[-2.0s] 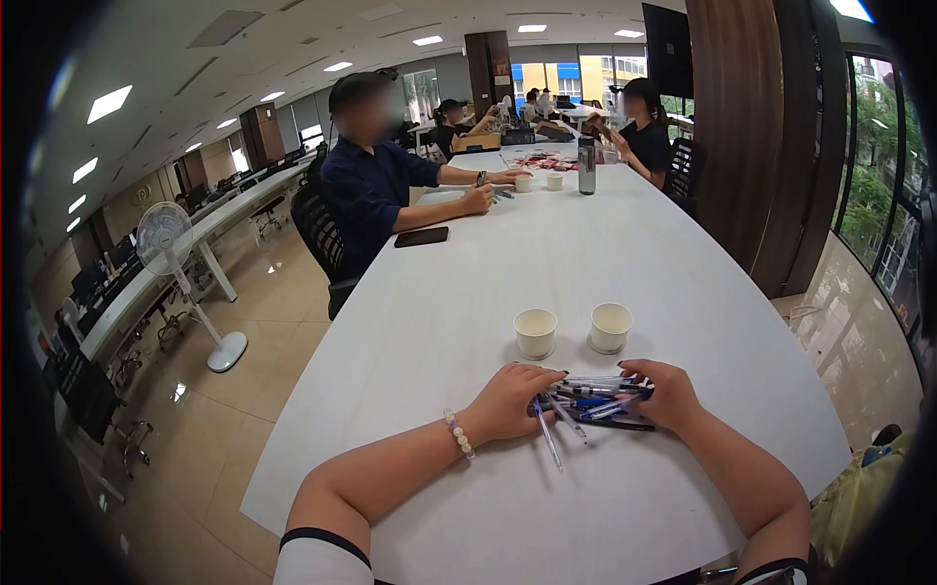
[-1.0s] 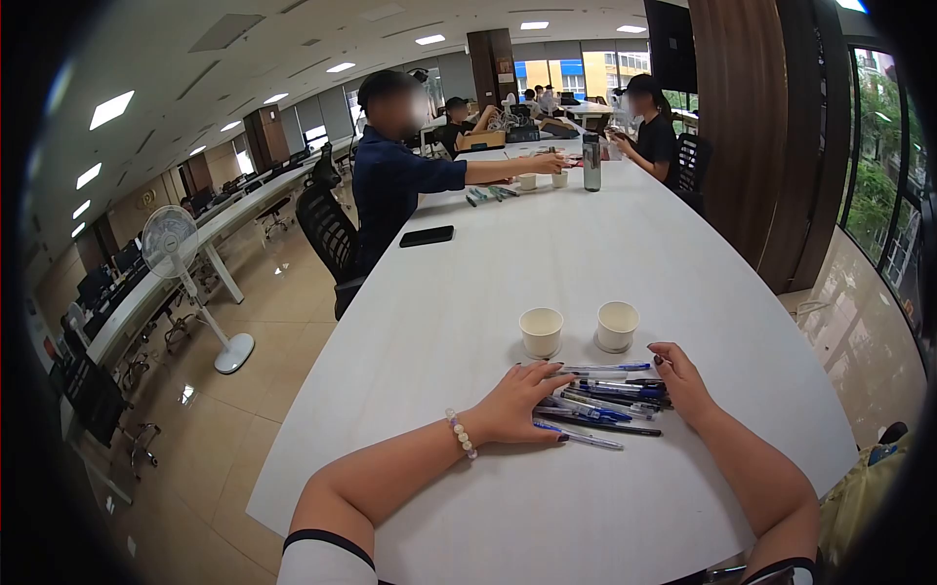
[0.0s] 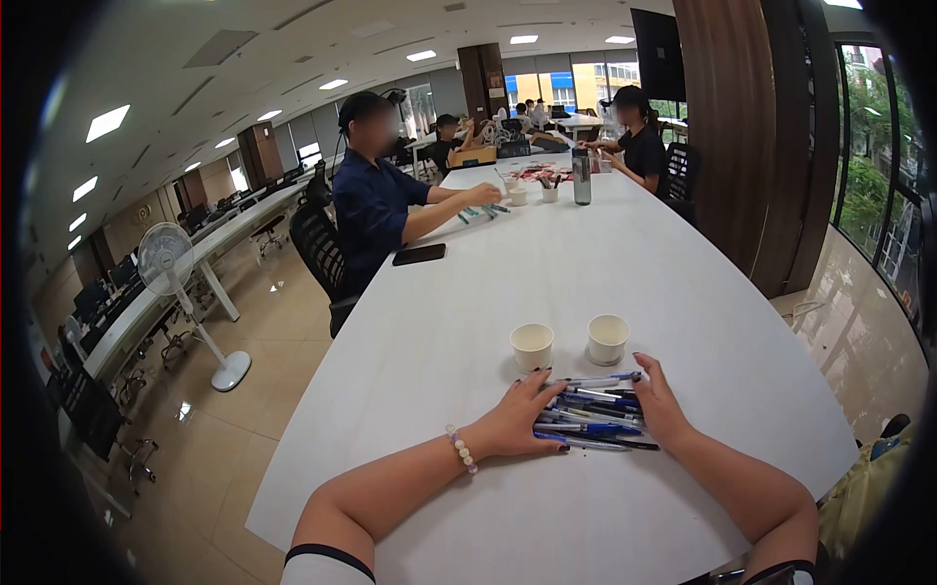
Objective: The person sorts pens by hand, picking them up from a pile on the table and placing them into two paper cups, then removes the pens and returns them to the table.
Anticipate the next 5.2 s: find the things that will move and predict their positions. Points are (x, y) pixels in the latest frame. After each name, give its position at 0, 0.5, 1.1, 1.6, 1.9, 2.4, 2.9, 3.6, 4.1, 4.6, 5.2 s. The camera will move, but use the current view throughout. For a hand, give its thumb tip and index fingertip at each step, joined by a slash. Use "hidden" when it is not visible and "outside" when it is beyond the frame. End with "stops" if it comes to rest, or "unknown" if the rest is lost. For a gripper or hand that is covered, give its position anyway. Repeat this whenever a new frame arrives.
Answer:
left hand: (560, 447)/(566, 382) (562, 443)/(567, 379) (558, 443)/(563, 375) (556, 449)/(567, 383) (571, 447)/(570, 378) (571, 434)/(566, 373) (565, 453)/(577, 382) (563, 438)/(573, 377) (554, 429)/(571, 385) (548, 447)/(568, 388) (537, 411)/(552, 387)
right hand: (634, 378)/(634, 357) (616, 389)/(623, 353) (607, 428)/(607, 378) (610, 452)/(606, 383) (635, 369)/(631, 353) (591, 457)/(592, 394) (598, 455)/(603, 383) (614, 443)/(614, 368) (609, 429)/(603, 394) (649, 378)/(642, 365) (648, 381)/(645, 376)

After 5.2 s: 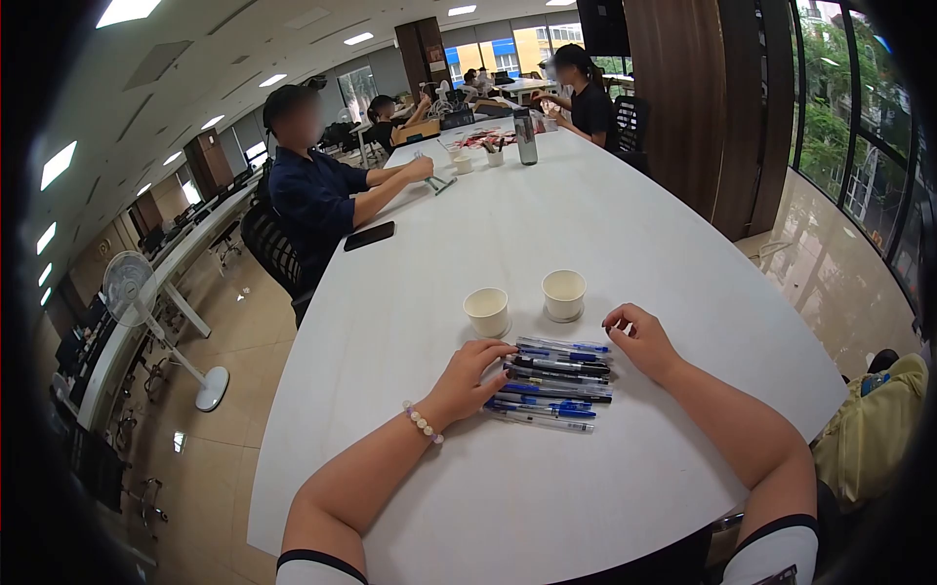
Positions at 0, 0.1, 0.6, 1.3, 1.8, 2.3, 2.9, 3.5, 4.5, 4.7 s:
clear pen with black grip: hidden hidden hidden (554, 361) (553, 363) (473, 313) (473, 318) (466, 314) stops
blue capped pen: hidden hidden hidden (567, 347) (564, 345) (591, 301) (588, 284) stops
clear pen with blue tip: (559, 344) (559, 344) (559, 344) (559, 344) (559, 344) (559, 344) (559, 344) (560, 342) (600, 290) (578, 293)
grey translucent pen: hidden hidden hidden hidden hidden hidden hidden hidden (550, 354) (532, 361)
left hand: (501, 377)/(512, 351) (499, 373)/(511, 349) (500, 373)/(506, 359) (502, 372)/(508, 360) (507, 369)/(503, 363) (432, 315)/(430, 311) (452, 327)/(454, 312) (504, 366)/(511, 344) (509, 371)/(512, 359) (507, 367)/(506, 359)
right hand: (611, 333)/(608, 329) (612, 333)/(606, 327) (610, 337)/(607, 332) (606, 342)/(603, 332) (594, 352)/(592, 342) (626, 297)/(624, 293) (619, 313)/(623, 277) (596, 346)/(590, 333) (626, 298)/(623, 279) (618, 305)/(616, 285)

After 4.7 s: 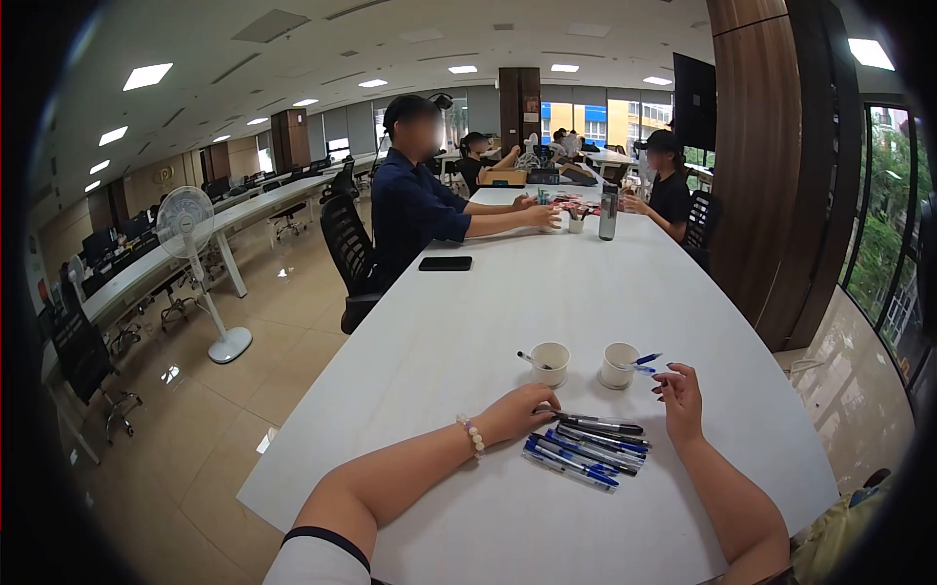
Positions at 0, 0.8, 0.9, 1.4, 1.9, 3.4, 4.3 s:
grey translucent pen: (577, 417) (584, 409) (583, 409) (541, 376) (537, 356) stops
left hand: (553, 416)/(554, 409) (547, 419)/(552, 400) (549, 414)/(550, 403) (535, 376)/(535, 369) (515, 354)/(514, 345) (545, 434)/(567, 424) (553, 433)/(555, 423)
right hand: (664, 384)/(667, 366) (666, 387)/(671, 363) (665, 386)/(670, 362) (665, 387)/(671, 363) (663, 385)/(670, 362) (641, 420)/(640, 412) (623, 451)/(630, 445)

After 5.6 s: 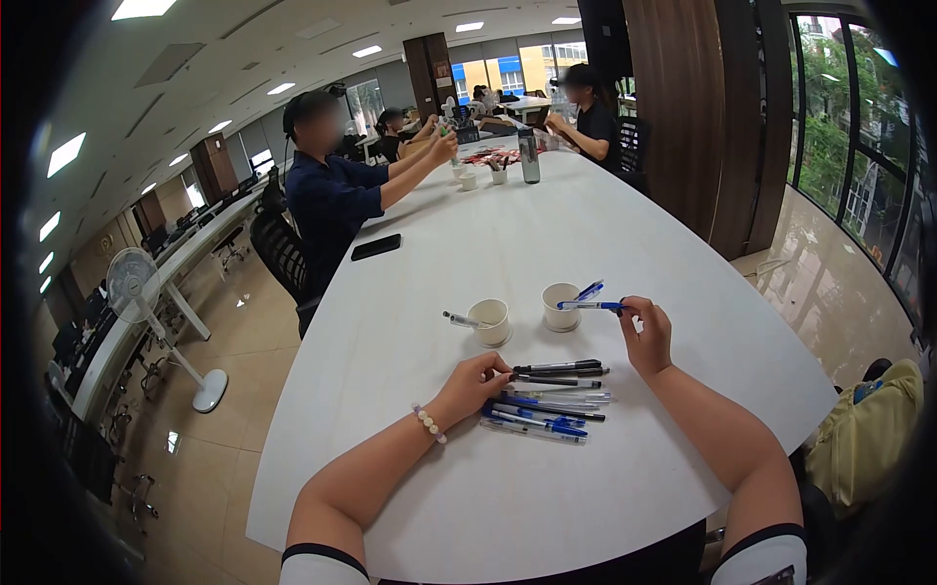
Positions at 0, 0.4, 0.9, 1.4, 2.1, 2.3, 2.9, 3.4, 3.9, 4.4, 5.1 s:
slim dark pen: (548, 380) (523, 353) (464, 321) (470, 320) (470, 320) (470, 320) hidden hidden hidden hidden hidden
black capped gel pen: (558, 366) (558, 366) (558, 366) (558, 366) (551, 363) (547, 356) (472, 324) stops
clear pen with blue grip: hidden hidden hidden hidden hidden hidden hidden hidden (542, 388) (549, 342) (590, 305)
slim black pen: (556, 411) (556, 411) (556, 411) (556, 411) (556, 411) (556, 411) (556, 411) (556, 411) (556, 411) (556, 411) (556, 390)
left hand: (509, 379)/(506, 379) (480, 349)/(478, 348) (444, 317)/(437, 319) (497, 379)/(516, 358) (512, 378)/(511, 366) (509, 369)/(508, 360) (465, 334)/(466, 325) (460, 326)/(458, 326) (477, 360)/(481, 337) (492, 403)/(503, 385) (500, 403)/(502, 391)
right hand: (620, 310)/(625, 303) (607, 319)/(603, 298) (598, 340)/(588, 293) (596, 353)/(593, 335) (591, 356)/(586, 341) (592, 354)/(587, 340) (594, 351)/(590, 330) (575, 421)/(565, 404) (571, 416)/(577, 403) (590, 353)/(595, 353) (620, 312)/(629, 304)

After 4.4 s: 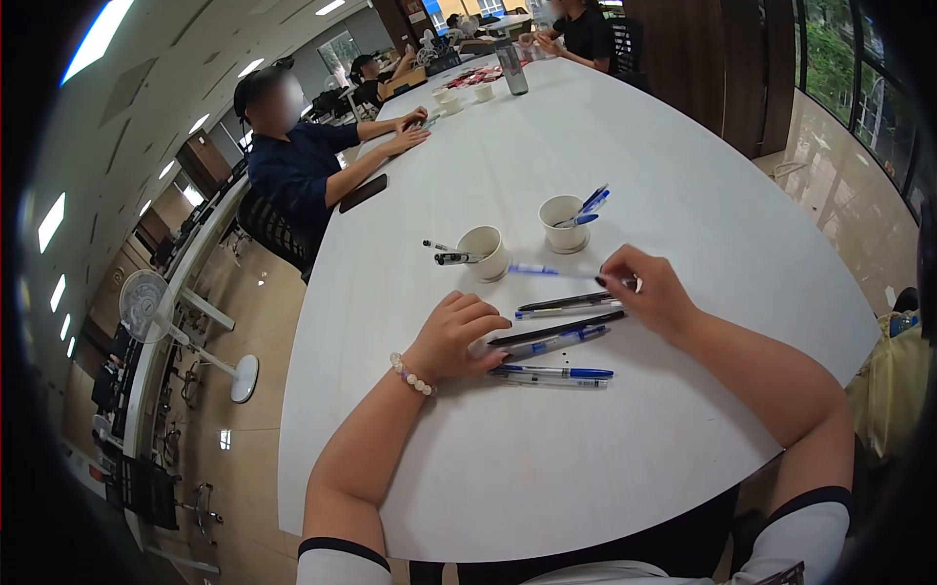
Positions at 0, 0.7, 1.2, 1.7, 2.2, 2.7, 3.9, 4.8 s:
clear pen with blue grip: (553, 272) (598, 220) (579, 222) (583, 221) (583, 221) (583, 221) hidden hidden
slim black pen: (556, 329) (566, 331) (565, 334) (562, 325) (434, 245) (454, 262) stops
clear white pen: (571, 310) (571, 310) (571, 310) (571, 310) (571, 310) (571, 310) (594, 229) (593, 225)
left hand: (498, 350)/(506, 328) (508, 349)/(509, 334) (510, 351)/(510, 337) (513, 347)/(509, 339) (409, 260)/(401, 258) (458, 273)/(458, 252) (519, 320)/(527, 302) (524, 305)/(519, 301)
right hand: (603, 280)/(610, 280) (635, 226)/(644, 216) (632, 230)/(619, 211) (632, 242)/(634, 183) (635, 239)/(638, 182) (621, 258)/(617, 223) (628, 244)/(639, 223) (612, 229)/(627, 213)

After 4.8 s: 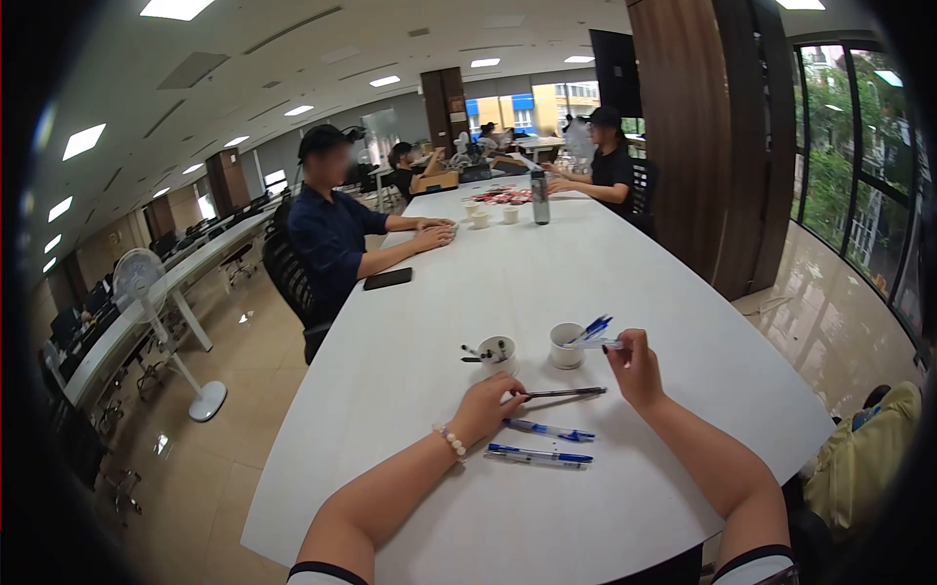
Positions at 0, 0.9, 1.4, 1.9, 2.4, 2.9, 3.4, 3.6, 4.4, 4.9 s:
black ballpoint pen: (561, 393) (485, 350) (476, 352) hidden hidden hidden hidden hidden hidden hidden
clear pen with blue cap: (540, 453) (540, 453) (529, 438) (542, 432) (568, 427) (583, 391) (582, 331) stops
clear pen with dark markings: (536, 461) (536, 461) (536, 461) (536, 461) (548, 448) (549, 399) (537, 398) (504, 383) (480, 351) hidden
blue retractable pen: (550, 430) (552, 413) (506, 425) (506, 425) (506, 425) (506, 425) (506, 425) (506, 425) (522, 412) (514, 373)
left hand: (527, 401)/(522, 397) (465, 350)/(471, 341) (486, 388)/(483, 359) (491, 392)/(486, 370) (523, 462)/(516, 451) (520, 411)/(520, 404) (524, 409)/(525, 400) (510, 396)/(505, 386) (467, 357)/(477, 340) (493, 377)/(491, 342)
right hand: (608, 349)/(622, 338) (574, 428)/(563, 413) (566, 456)/(555, 441) (584, 435)/(576, 422) (588, 437)/(581, 417) (610, 387)/(610, 377) (595, 325)/(597, 318) (592, 333)/(595, 330) (568, 419)/(558, 392) (564, 378)/(567, 365)

